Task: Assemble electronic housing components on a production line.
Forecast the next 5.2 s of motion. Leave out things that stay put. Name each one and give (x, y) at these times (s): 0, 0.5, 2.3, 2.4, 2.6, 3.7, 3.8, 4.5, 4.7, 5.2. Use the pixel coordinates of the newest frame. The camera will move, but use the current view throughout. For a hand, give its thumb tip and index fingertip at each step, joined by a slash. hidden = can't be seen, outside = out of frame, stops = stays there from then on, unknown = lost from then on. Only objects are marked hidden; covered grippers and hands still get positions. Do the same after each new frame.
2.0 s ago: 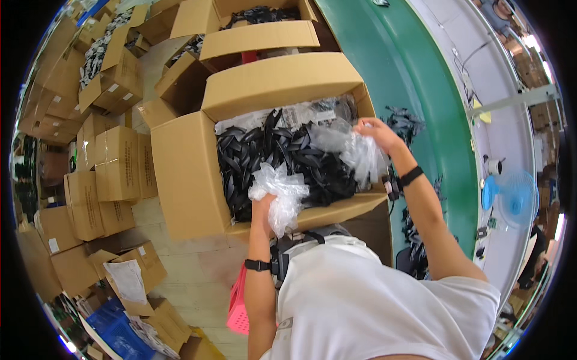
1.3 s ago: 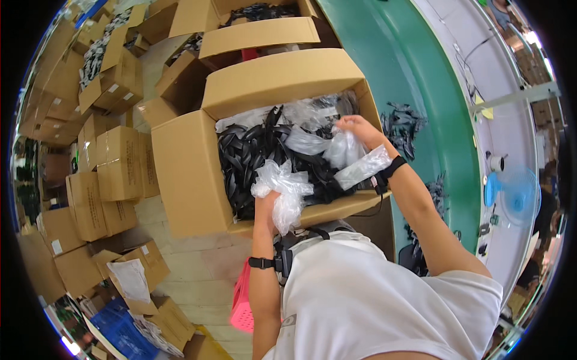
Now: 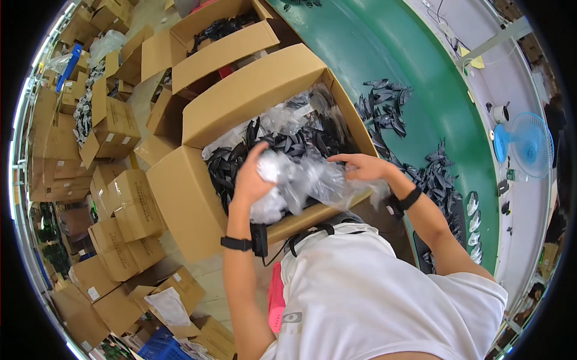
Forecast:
bundle of clear plastic bags: (281, 180) (307, 206) (317, 198) (313, 199) (290, 209) (294, 205) (292, 204) (292, 207) (290, 206) (284, 206)
left hand: (282, 175)/(275, 157) (308, 207)/(306, 191) (317, 203)/(314, 190) (318, 201)/(313, 189) (296, 220)/(291, 198) (297, 213)/(288, 192) (295, 211)/(287, 193) (294, 213)/(287, 196) (294, 212)/(286, 195) (288, 210)/(278, 193)
right hand: (349, 174)/(338, 167) (331, 174)/(338, 161) (313, 124)/(304, 113) (311, 120)/(301, 111) (295, 132)/(289, 128) (327, 111)/(328, 110) (326, 125)/(326, 123) (320, 120)/(322, 111) (317, 132)/(319, 122) (331, 149)/(337, 149)

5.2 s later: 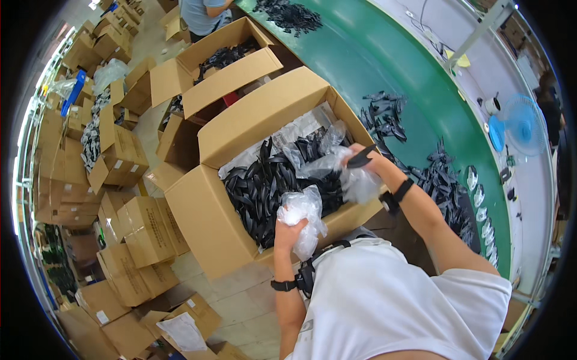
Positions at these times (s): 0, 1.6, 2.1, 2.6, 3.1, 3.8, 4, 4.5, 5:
bundle of clear plastic bags: (303, 216) (274, 217) (270, 218) (283, 239) (272, 228) (283, 229) (291, 225) (294, 227) (292, 216)
handful of clear plastic wrappers: hidden (361, 173) (356, 167) (359, 162) (356, 159) (342, 161) (358, 165) (372, 165) (348, 178)
left hand: (306, 220)/(296, 205) (280, 218)/(279, 207) (262, 218)/(249, 205) (289, 238)/(285, 215) (280, 227)/(273, 219) (293, 229)/(285, 217) (299, 226)/(291, 215) (301, 227)/(292, 217) (292, 223)/(282, 200)
right hand: (341, 159)/(346, 159) (354, 156)/(354, 150) (346, 152)/(348, 146) (346, 151)/(347, 150) (341, 152)/(343, 146) (333, 145)/(332, 142) (351, 152)/(346, 152) (372, 159)/(364, 161) (364, 171)/(352, 168)

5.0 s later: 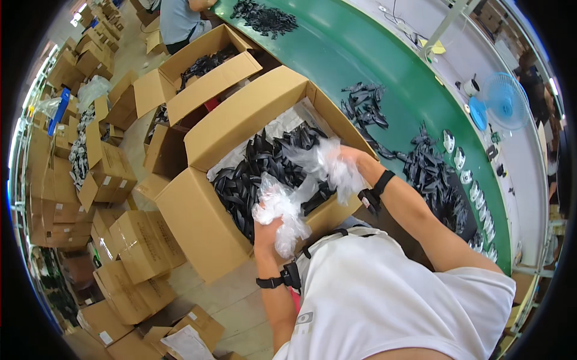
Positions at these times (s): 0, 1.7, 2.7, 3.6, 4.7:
bundle of clear plastic bags: (281, 211) (351, 245) (447, 341) hidden hidden
left hand: (282, 218)/(270, 198) (339, 263)/(349, 256) (451, 342)/(455, 334) (436, 338)/(442, 335) (339, 156)/(331, 147)
right hand: (346, 157)/(334, 156) (382, 242)/(365, 218) (443, 344)/(450, 348) (432, 334)/(441, 332) (435, 205)/(436, 200)

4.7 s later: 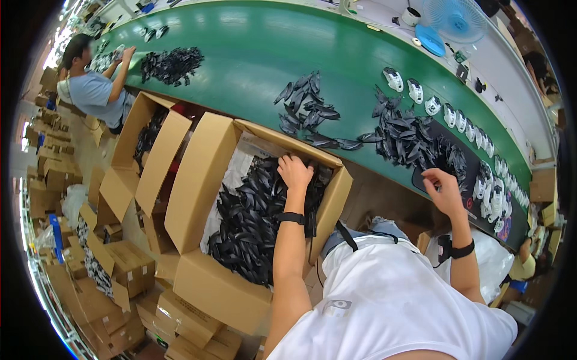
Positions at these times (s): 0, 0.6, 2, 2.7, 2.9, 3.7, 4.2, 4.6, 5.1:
small clear plastic bag: hidden (290, 161) hidden hidden (274, 185) (507, 276) hidden hidden hidden
white and black mouse housing: (393, 79) (393, 79) (393, 79) (393, 79) (393, 79) (393, 79) (393, 79) (393, 79) (373, 64)
left hand: (308, 163)/(296, 157) (271, 157)/(271, 160) (250, 182)/(250, 181) (242, 182)/(232, 181) (275, 182)/(263, 173) (394, 160)/(391, 147) (390, 123)/(386, 119) (362, 72)/(351, 70) (370, 70)/(354, 59)
right hand: (428, 182)/(427, 174) (368, 175)/(366, 164) (267, 180)/(277, 175) (267, 174)/(262, 172) (275, 161)/(267, 161) (506, 272)/(513, 270) (499, 266)/(504, 264) (435, 144)/(434, 140) (376, 101)/(380, 95)

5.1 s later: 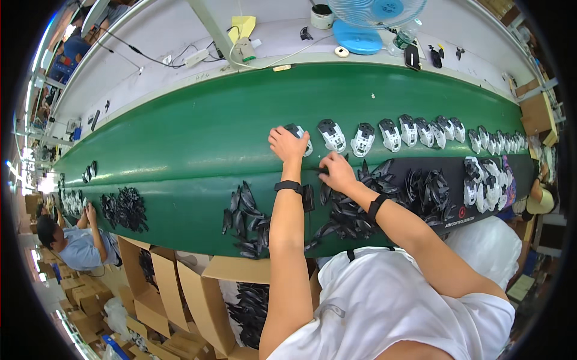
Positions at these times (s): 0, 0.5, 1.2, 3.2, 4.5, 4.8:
white and black mouse housing: (299, 139) (367, 219) (441, 263) (397, 247) (274, 150) (277, 151)
white and black mouse housing: (332, 135) (332, 135) (332, 135) (332, 135) (332, 135) (306, 137)
left hand: (302, 134)/(279, 131) (350, 194)/(338, 177) (384, 218)/(369, 206) (377, 224)/(376, 232) (292, 119)/(270, 119) (309, 129)/(285, 127)
right hand: (322, 175)/(323, 166) (378, 207)/(369, 199) (419, 206)/(411, 197) (379, 210)/(370, 216) (322, 203)/(320, 200) (333, 192)/(332, 190)

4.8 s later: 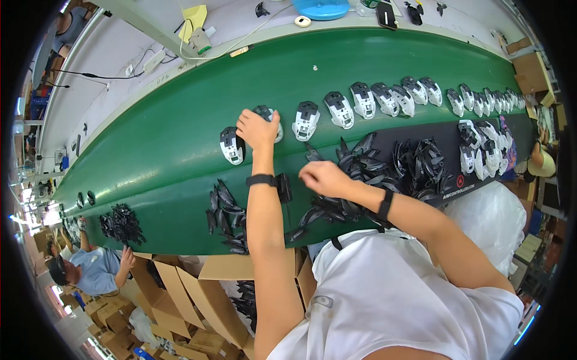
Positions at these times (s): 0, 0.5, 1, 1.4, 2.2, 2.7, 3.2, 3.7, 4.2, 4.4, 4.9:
white and black mouse housing: (268, 123) (353, 173) (379, 188) (375, 189) (270, 124) (258, 129) stops
white and black mouse housing: (306, 121) (306, 121) (306, 121) (306, 121) (306, 121) (298, 116) (414, 179) (426, 207) (440, 215) (430, 212) (388, 200)
left hand: (274, 113)/(248, 116) (334, 152)/(332, 148) (369, 165)/(356, 160) (372, 175)/(357, 170) (261, 107)/(249, 110) (297, 124)/(277, 115) (392, 184)/(375, 154) (371, 178)/(364, 169) (389, 192)/(378, 184) (393, 196)/(379, 186) (354, 179)/(353, 172)
right hand: (306, 178)/(305, 175) (357, 138)/(348, 144) (371, 153)/(356, 158) (371, 162)/(359, 167) (343, 167)/(340, 160) (318, 164)/(309, 154) (395, 138)/(388, 134) (410, 158)/(396, 154) (389, 157)/(374, 177) (383, 173)/(373, 163) (371, 160)/(356, 179)

